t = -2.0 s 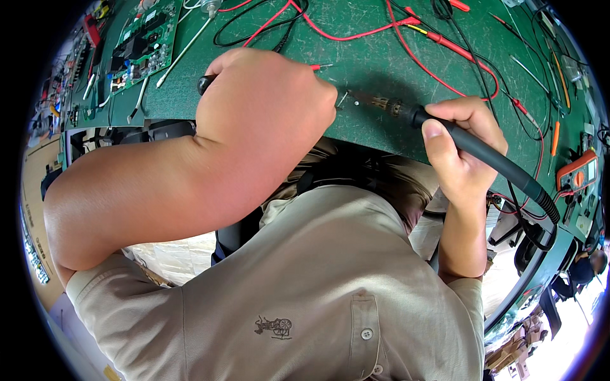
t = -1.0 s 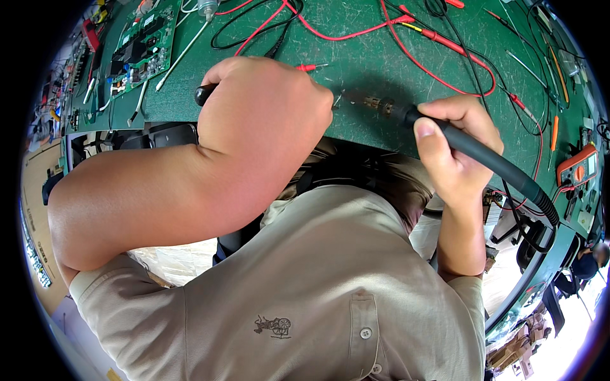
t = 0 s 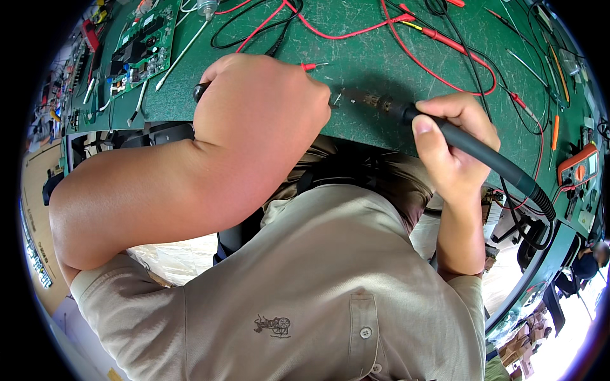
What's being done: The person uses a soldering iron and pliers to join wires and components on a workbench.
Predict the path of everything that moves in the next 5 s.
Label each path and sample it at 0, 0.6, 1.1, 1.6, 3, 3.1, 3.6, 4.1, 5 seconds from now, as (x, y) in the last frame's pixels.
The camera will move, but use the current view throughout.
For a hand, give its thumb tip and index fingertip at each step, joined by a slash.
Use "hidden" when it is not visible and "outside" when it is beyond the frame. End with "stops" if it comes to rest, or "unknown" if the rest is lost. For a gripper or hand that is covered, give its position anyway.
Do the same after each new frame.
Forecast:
black soldering iron: (439, 127) (441, 125) (442, 126) (442, 125) (464, 111) (462, 110) (468, 116) (435, 127) (455, 110)
yellow and black needle-nose pliers: (200, 92) (200, 93) (201, 93) (199, 93) (271, 125) (269, 128) (249, 125) (237, 118) (240, 112)
short thin metal pin: (337, 98) (338, 98) (340, 97) (338, 97) (331, 107) (322, 105) (285, 96) (278, 87) (280, 77)
left hand: (245, 107)/(256, 104) (245, 106)/(256, 103) (243, 107)/(256, 106) (242, 109)/(255, 105) (277, 131)/(277, 111) (282, 136)/(278, 121) (273, 131)/(259, 124) (254, 121)/(242, 110) (256, 116)/(242, 105)
right hand: (411, 117)/(424, 111) (415, 115)/(426, 107) (418, 115)/(428, 109) (416, 115)/(426, 107) (484, 117)/(478, 110) (486, 117)/(478, 110) (492, 125)/(483, 115) (449, 127)/(448, 121) (477, 115)/(466, 106)

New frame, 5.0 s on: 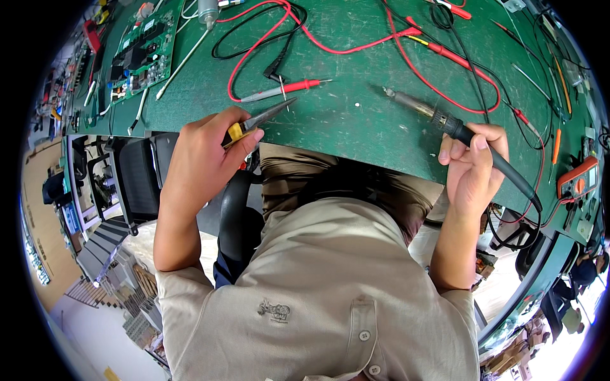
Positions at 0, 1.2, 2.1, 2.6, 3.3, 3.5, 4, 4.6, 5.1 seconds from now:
black soldering iron: (459, 130) (479, 110) (480, 110) (474, 100) (470, 100) (469, 100) (468, 99) stops
yellow and black needle-nose pliers: (242, 128) (440, 108) (453, 103) (445, 91) (445, 97) (443, 98) (443, 96) stops
short thin metal pin: (283, 91) (409, 47) (414, 49) (405, 36) (409, 47) (403, 47) (401, 47) stops
red and gray test probe: (284, 90) (284, 90) (295, 73) (338, 44) (342, 53) (342, 57) stops
left hand: (258, 132)/(244, 120) (452, 137)/(453, 95) (300, 75)/(300, 54) (346, 47)/(351, 37) (352, 55)/(353, 48) (352, 59)/(355, 51) (352, 63)/(349, 51) stops
right hand: (480, 136)/(470, 126) (436, 162)/(468, 98) (456, 139)/(476, 113) (448, 124)/(466, 104) (449, 126)/(465, 106) (446, 126)/(462, 106) stops

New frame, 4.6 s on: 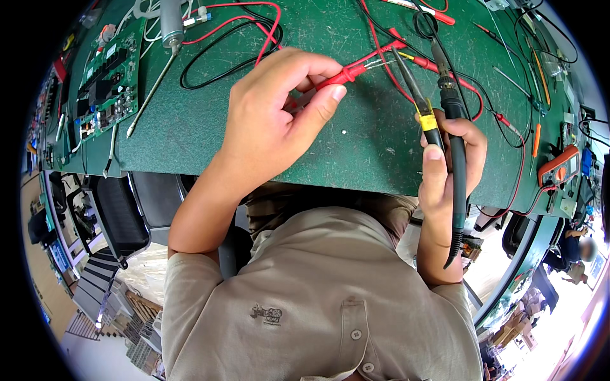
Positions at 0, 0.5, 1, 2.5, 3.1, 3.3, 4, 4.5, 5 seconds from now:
short thin metal pin: (382, 64) (382, 64) (383, 64) (387, 68) (385, 67) (386, 68) (384, 67) (373, 61) (374, 36)
red and gray test probe: (322, 85) (321, 86) (321, 87) (323, 89) (325, 88) (326, 89) (322, 87) (306, 97) (306, 97)
left hand: (339, 92)/(335, 77) (335, 91)/(337, 75) (337, 90)/(339, 74) (342, 93)/(342, 77) (342, 94)/(342, 77) (343, 93)/(342, 76) (339, 91)/(341, 70) (374, 159)/(380, 112) (430, 153)/(441, 103)
right hand: (430, 147)/(446, 123) (430, 146)/(449, 121) (429, 144)/(444, 122) (429, 145)/(444, 123) (430, 145)/(444, 123) (430, 144)/(445, 123) (429, 145)/(446, 122) (420, 148)/(448, 123) (411, 171)/(453, 130)

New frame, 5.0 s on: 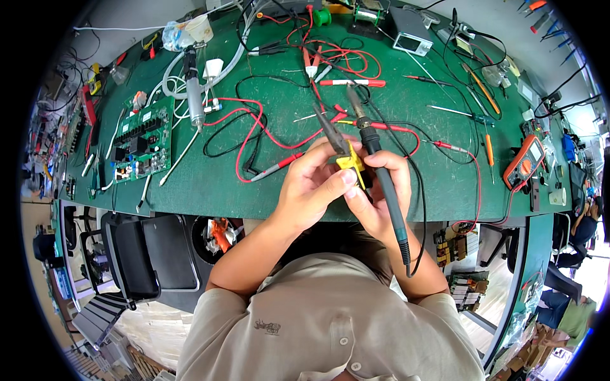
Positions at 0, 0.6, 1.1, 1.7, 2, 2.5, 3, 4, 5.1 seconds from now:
black soldering iron: (374, 149) (460, 36) outside hidden hidden hidden hidden hidden hidden
yellow and black needle-nose pliers: (348, 158) (258, 141) (229, 152) (241, 155) (267, 154) (367, 126) (434, 87) (383, 103) (343, 116)
short thin metal pin: (307, 117) (218, 107) (190, 129) (209, 129) (231, 126) (349, 81) (437, 49) hidden hidden
twisted white wire: (293, 70) (293, 70) (293, 70) (293, 70) (293, 70) (293, 70) hidden hidden (303, 100)
left hand: (350, 175)/(357, 145) (257, 150)/(270, 132) (228, 162)/(242, 149) (242, 168)/(253, 151) (271, 172)/(276, 149) (369, 145)/(373, 129) (350, 57)/(349, 51) (289, 29)/(289, 28) (305, 106)/(300, 108)
right hand: (345, 191)/(369, 159) (459, 33)/(454, 29) outside outside (415, 6)/(411, 10) (350, 165)/(360, 108) (433, 86)/(420, 89) (382, 115)/(385, 112) (354, 128)/(346, 108)

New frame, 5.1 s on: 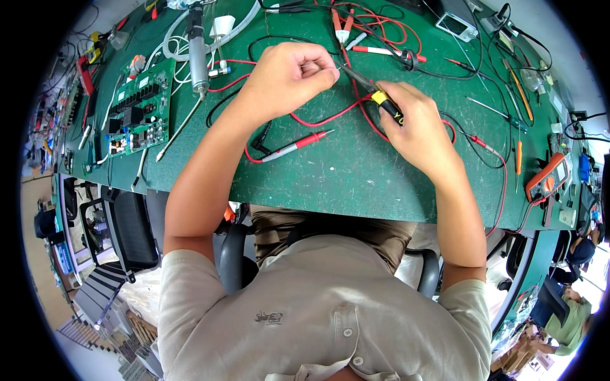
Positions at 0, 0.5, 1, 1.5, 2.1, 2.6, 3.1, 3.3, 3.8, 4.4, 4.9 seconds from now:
yellow and black needle-nose pliers: (377, 94) (384, 90) (435, 66) (476, 65) (359, 116) (362, 115) (370, 115) (372, 115) (384, 117) stops
twisted white wire: (329, 69) (322, 66) (312, 94) (314, 69) (328, 73) (313, 134) (321, 143) (317, 80) (294, 153) (289, 111) (293, 150)
left hand: (333, 77)/(326, 79) (331, 74)/(330, 70) (315, 97)/(313, 90) (317, 72)/(325, 80) (333, 72)/(335, 79) (343, 79)/(352, 76) (345, 78)/(356, 80) (344, 77)/(345, 70) (325, 79)/(333, 90) (338, 87)/(334, 79) (339, 86)/(331, 81)
right hand: (389, 111)/(383, 86) (395, 105)/(391, 78) (424, 83)/(413, 61) (462, 69)/(451, 46) (355, 138)/(342, 110) (355, 137)/(344, 114) (362, 135)/(349, 104) (365, 135)/(354, 107) (380, 130)/(377, 80) (381, 125)/(382, 77) (378, 136)/(369, 95)

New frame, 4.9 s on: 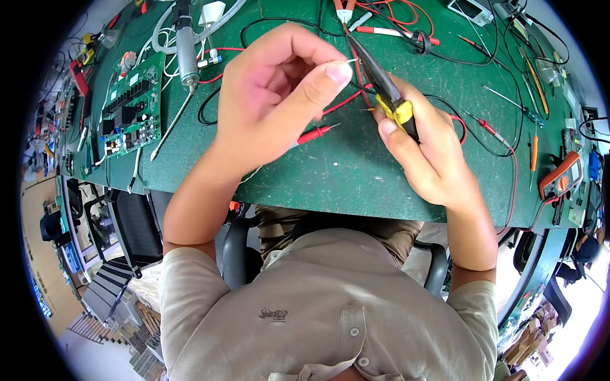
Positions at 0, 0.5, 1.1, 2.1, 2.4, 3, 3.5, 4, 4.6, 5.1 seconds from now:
yellow and black needle-nose pliers: (394, 104) (383, 103) (381, 106) (384, 98) (379, 96) (376, 113) (405, 110) (385, 152) (376, 172) (376, 166)
twisted white wire: (291, 146) (301, 137) (313, 126) (313, 134) (320, 129) (317, 142) (317, 128) (266, 181) (254, 175) (260, 176)
left hand: (340, 74)/(332, 67) (327, 69)/(329, 64) (319, 67)/(328, 73) (340, 76)/(337, 70) (346, 69)/(341, 62) (356, 73)/(352, 67) (327, 49)/(335, 48) (348, 110)/(357, 119) (352, 164)/(354, 156) (353, 158)/(357, 148)
right hand: (388, 130)/(377, 82) (385, 121)/(383, 69) (384, 122)/(377, 65) (376, 120)/(369, 73) (369, 121)/(365, 95) (368, 129)/(359, 128) (405, 123)/(360, 122) (386, 174)/(349, 172) (380, 195)/(347, 191) (375, 194)/(344, 181)

